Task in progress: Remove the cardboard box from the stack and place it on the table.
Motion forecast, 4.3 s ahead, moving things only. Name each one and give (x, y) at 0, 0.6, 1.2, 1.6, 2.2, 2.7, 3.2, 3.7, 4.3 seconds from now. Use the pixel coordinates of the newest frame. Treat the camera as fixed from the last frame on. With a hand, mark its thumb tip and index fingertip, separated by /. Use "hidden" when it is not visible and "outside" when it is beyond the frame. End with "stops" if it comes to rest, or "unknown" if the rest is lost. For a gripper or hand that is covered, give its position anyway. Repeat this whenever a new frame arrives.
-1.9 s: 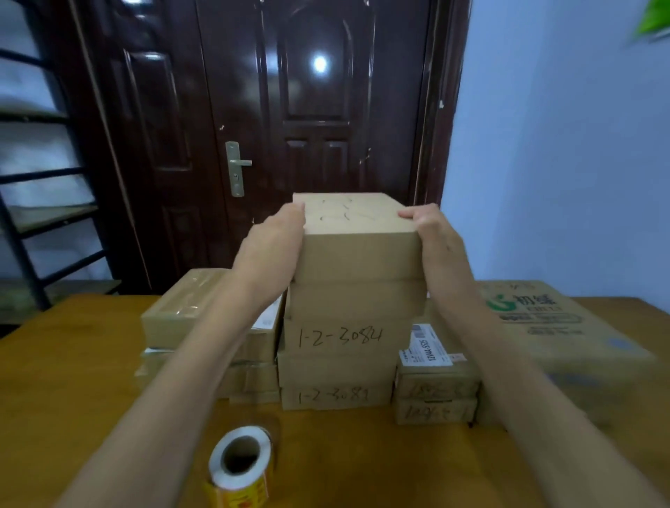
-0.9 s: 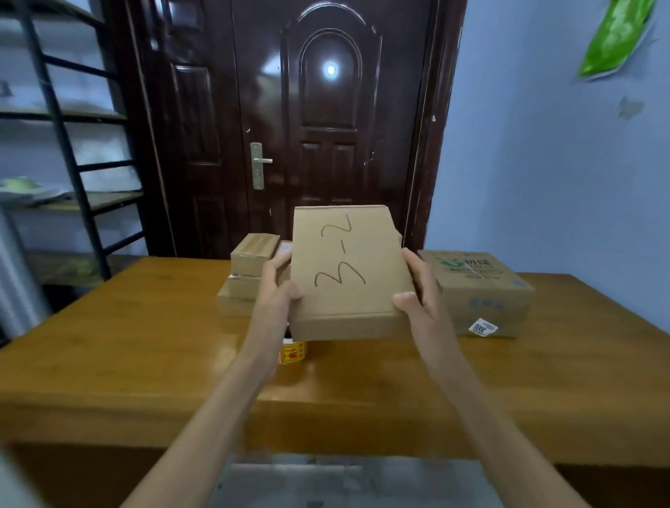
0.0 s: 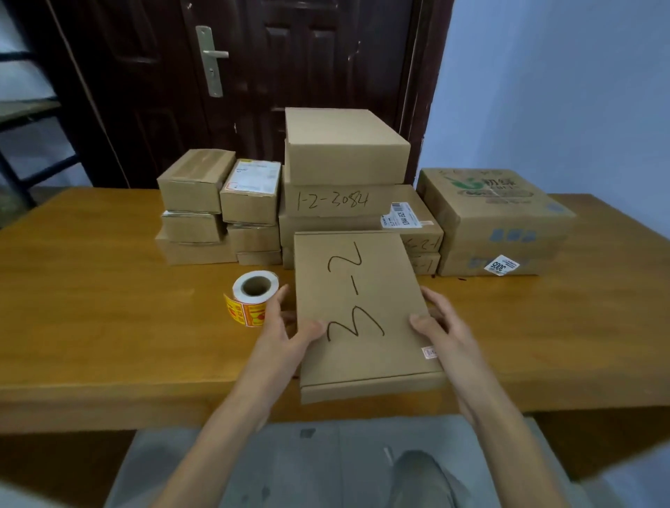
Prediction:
flat cardboard box marked 3-2: (361, 314) (227, 334) (124, 359) (244, 335) (335, 334) (318, 368) stops
roll of yellow and red labels: (254, 299) (260, 298) (265, 298) (363, 290) (407, 292) (342, 282) (309, 291) (300, 312) (300, 312)
left hand: (322, 314)/(290, 282) (166, 327)/(159, 313) (57, 351)/(77, 342) (189, 309)/(202, 309) (282, 303)/(279, 298) (341, 310)/(339, 312) (306, 308)/(300, 298) (290, 334)/(285, 319) (292, 333)/(285, 316)
right hand: (412, 313)/(416, 283) (326, 298)/(314, 287) (250, 312)/(261, 302) (361, 284)/(360, 289) (425, 287)/(406, 292) (351, 277)/(339, 284) (311, 304)/(337, 241) (292, 319)/(298, 295) (299, 316)/(301, 294)

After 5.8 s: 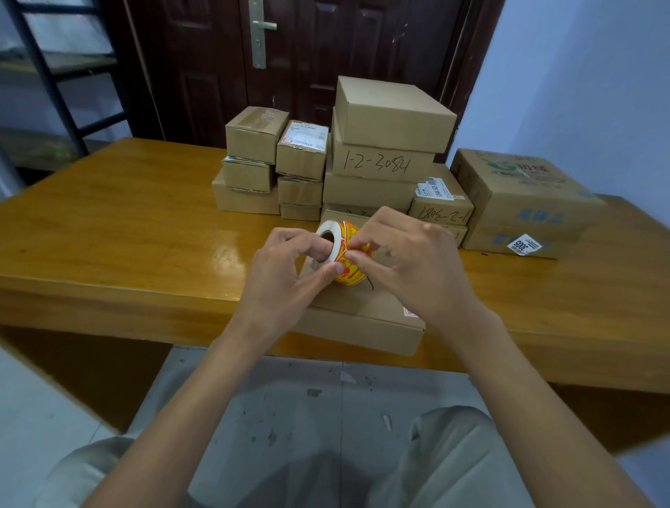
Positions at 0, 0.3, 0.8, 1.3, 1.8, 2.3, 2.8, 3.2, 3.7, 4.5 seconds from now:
flat cardboard box marked 3-2: (361, 293) (361, 293) (361, 293) (361, 293) (361, 293) (361, 293) (361, 293) (361, 293) (361, 293) (365, 275)
roll of yellow and red labels: (342, 251) (345, 248) (351, 244) (351, 235) (342, 231) (343, 233) (348, 236) (347, 235) (348, 235) (324, 235)
yellow and red fragile sticker: hidden hidden (387, 221) (396, 210) (408, 199) (397, 229) (390, 258) (389, 271) (387, 274) (605, 305)
left hand: (342, 267)/(336, 254) (347, 262)/(340, 247) (348, 237)/(351, 196) (343, 214)/(355, 194) (328, 214)/(351, 200) (329, 213)/(357, 213) (338, 218)/(360, 214) (333, 216)/(356, 213) (334, 217)/(355, 213) (312, 225)/(330, 213)
right hand: (346, 247)/(353, 244) (359, 235)/(362, 244) (407, 209)/(404, 217) (421, 205)/(415, 210) (432, 206)/(426, 206) (417, 228)/(418, 223) (401, 250)/(396, 245) (390, 259)/(386, 259) (386, 258)/(394, 256) (400, 242)/(420, 231)

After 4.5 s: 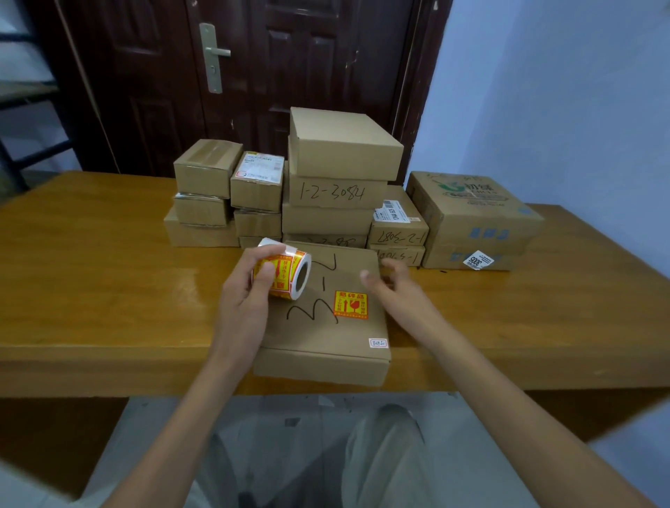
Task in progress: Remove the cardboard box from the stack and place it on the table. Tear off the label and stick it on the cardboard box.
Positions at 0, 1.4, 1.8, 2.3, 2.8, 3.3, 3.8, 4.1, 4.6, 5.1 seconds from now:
flat cardboard box marked 3-2: (325, 312) (512, 329) (505, 321) (423, 316) (527, 316) (568, 293) (537, 286) (536, 288) (532, 298) (532, 298)
roll of yellow and red labels: (283, 270) (490, 281) (396, 271) (323, 277) (317, 287) stops
large carton with green logo: (474, 219) (474, 219) (474, 219) (474, 219) (474, 219) (474, 219) (474, 219) (474, 219) (472, 210) (487, 203)
left hand: (268, 264)/(285, 250) (490, 276)/(485, 242) (401, 265)/(395, 242) (343, 293)/(324, 266) (500, 315)/(482, 286) (519, 286)/(531, 283) (523, 323)/(510, 278) (517, 309)/(507, 266) (464, 221)/(448, 207) (474, 208)/(453, 182)
right hand: (359, 271)/(379, 256) (563, 309)/(545, 307) (546, 295)/(526, 294) (462, 281)/(452, 277) (560, 303)/(547, 308) (590, 314)/(607, 313) (560, 288)/(552, 273) (545, 277)/(548, 266) (529, 206)/(521, 219) (548, 207)/(546, 214)

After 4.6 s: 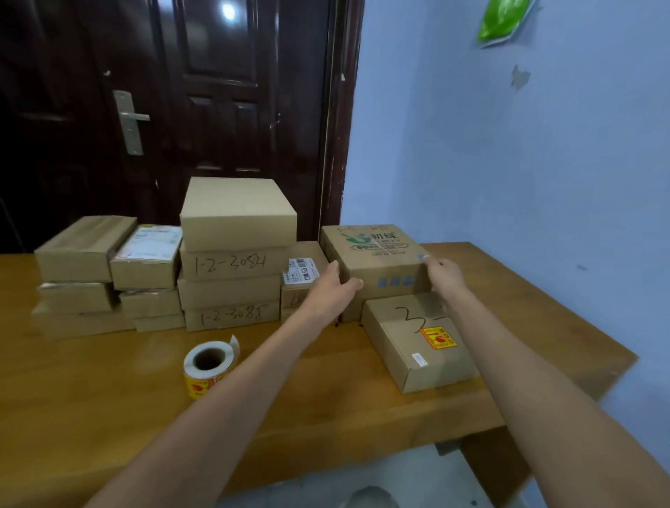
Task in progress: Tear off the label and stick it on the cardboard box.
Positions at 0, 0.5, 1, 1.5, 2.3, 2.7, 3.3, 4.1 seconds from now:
plain flat cardboard box: (238, 213) (238, 213) (238, 213) (197, 213) outside outside (88, 410) outside
roll of yellow and red labels: (210, 368) (210, 368) (210, 368) (210, 368) (210, 368) (206, 373) (258, 352) (170, 377)
large carton with green logo: (377, 264) (389, 256) (379, 271) stops
left hand: (363, 280)/(350, 265) (370, 267)/(351, 242) (286, 251)/(276, 212) (120, 198)/(129, 201) outside outside (112, 441)/(99, 480) (147, 420)/(139, 339)
right hand: (426, 256)/(423, 266) (441, 255)/(442, 261) (368, 228)/(382, 210) (247, 198)/(255, 209) (63, 402)/(62, 388) (205, 393)/(209, 358) (245, 360)/(258, 355) (146, 384)/(151, 375)

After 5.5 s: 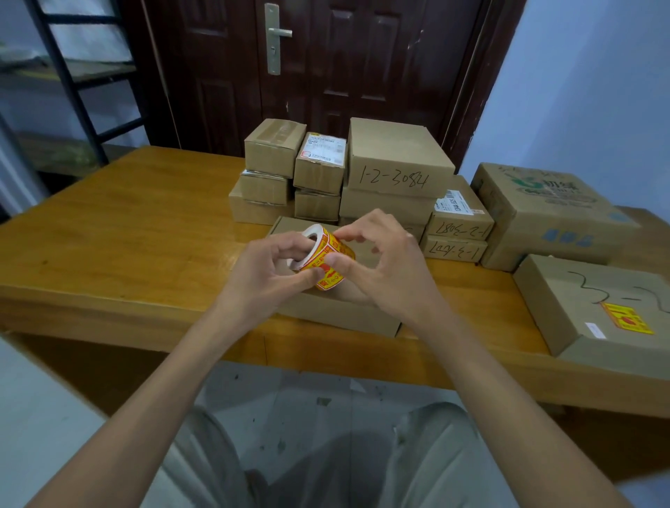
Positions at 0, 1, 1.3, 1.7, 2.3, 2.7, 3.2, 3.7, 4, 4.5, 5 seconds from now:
roll of yellow and red labels: (325, 258) (319, 260) (315, 254) (278, 232) (286, 226) (283, 224) (284, 221) (287, 221) stops
yellow and red fragile sticker: hidden (338, 255) (346, 241) (366, 217) (340, 246) (332, 254) stops
left hand: (326, 269)/(326, 257) (319, 276)/(315, 264) (312, 269)/(304, 264) (283, 242)/(277, 233) (291, 239)/(281, 233) (288, 230)/(281, 222) (290, 229)/(282, 227) (295, 231)/(285, 220) stops
right hand: (331, 249)/(335, 235) (341, 256)/(342, 254) (357, 236)/(358, 239) (382, 220)/(383, 219) (365, 226)/(348, 237) (334, 239)/(334, 237) (333, 245)/(332, 238) (333, 245)/(330, 241) (334, 247)/(331, 242) (335, 243)/(330, 241) (336, 242)/(334, 234)

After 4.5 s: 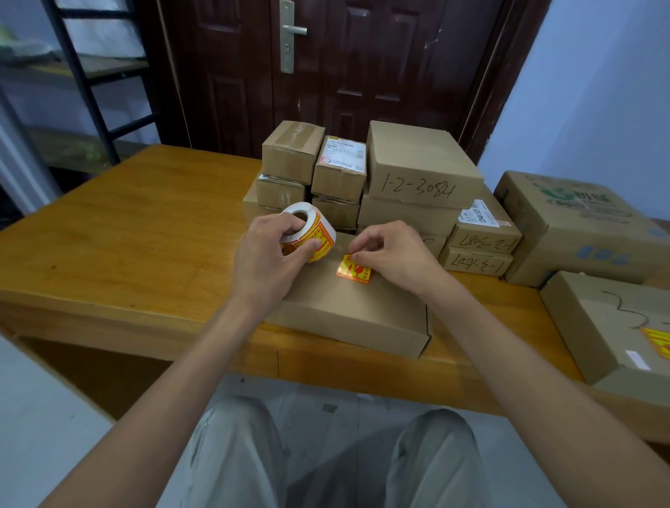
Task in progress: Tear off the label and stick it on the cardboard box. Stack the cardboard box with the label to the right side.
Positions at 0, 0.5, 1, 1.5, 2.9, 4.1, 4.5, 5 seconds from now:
plain flat cardboard box: (351, 295) (351, 295) (351, 295) (351, 295) outside outside stops
roll of yellow and red labels: (308, 231) (309, 231) (311, 232) (300, 227) outside (514, 216) (365, 169) (349, 173)
yellow and red fragile sticker: (355, 269) (355, 268) (353, 272) outside stops
left hand: (316, 241)/(304, 227) (317, 241)/(306, 229) (319, 242)/(307, 230) (304, 229)/(295, 218) outside (520, 206)/(513, 208) (363, 157)/(365, 161) (348, 159)/(346, 163)
right hand: (354, 254)/(349, 252) (356, 254)/(354, 245) (351, 272)/(340, 251) (395, 274)/(393, 247) outside (596, 227)/(617, 205) (468, 138)/(479, 166) (471, 160)/(483, 174)

